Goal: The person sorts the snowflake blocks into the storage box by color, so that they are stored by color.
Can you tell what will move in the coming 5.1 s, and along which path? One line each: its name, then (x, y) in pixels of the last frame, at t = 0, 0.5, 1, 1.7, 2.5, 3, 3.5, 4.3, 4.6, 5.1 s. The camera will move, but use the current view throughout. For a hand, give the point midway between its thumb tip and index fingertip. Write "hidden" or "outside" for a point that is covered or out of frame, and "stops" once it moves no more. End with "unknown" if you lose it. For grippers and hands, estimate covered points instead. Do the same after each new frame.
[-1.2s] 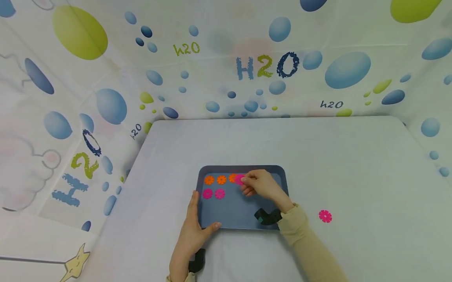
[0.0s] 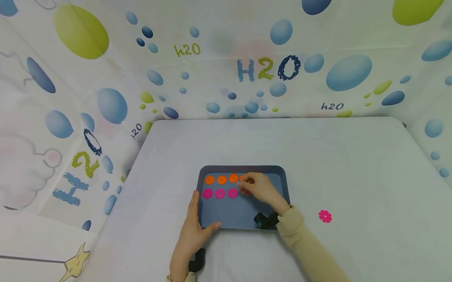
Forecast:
pink snowflake block: hidden (297, 223) (297, 223) (297, 223) (307, 220) (298, 190) (268, 176) (248, 190) stops
right hand: (233, 186) (258, 177) (288, 196) (289, 214) (294, 224) (292, 190) (264, 177) (246, 193) (246, 195) (249, 183)

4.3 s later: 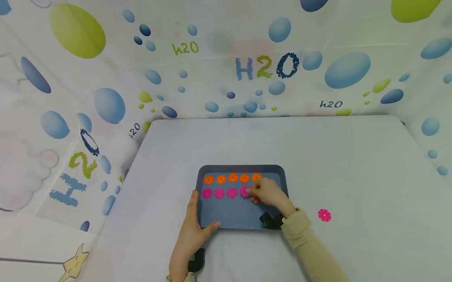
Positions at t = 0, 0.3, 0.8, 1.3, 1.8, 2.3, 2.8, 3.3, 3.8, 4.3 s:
pink snowflake block: (324, 215) (324, 215) (324, 215) (324, 215) (324, 215) (323, 215) (325, 216) (309, 202) (275, 186) (260, 190)
right hand: (243, 195) (243, 196) (247, 185) (281, 190) (310, 208) (311, 210) (312, 213) (301, 193) (269, 184) (255, 189)

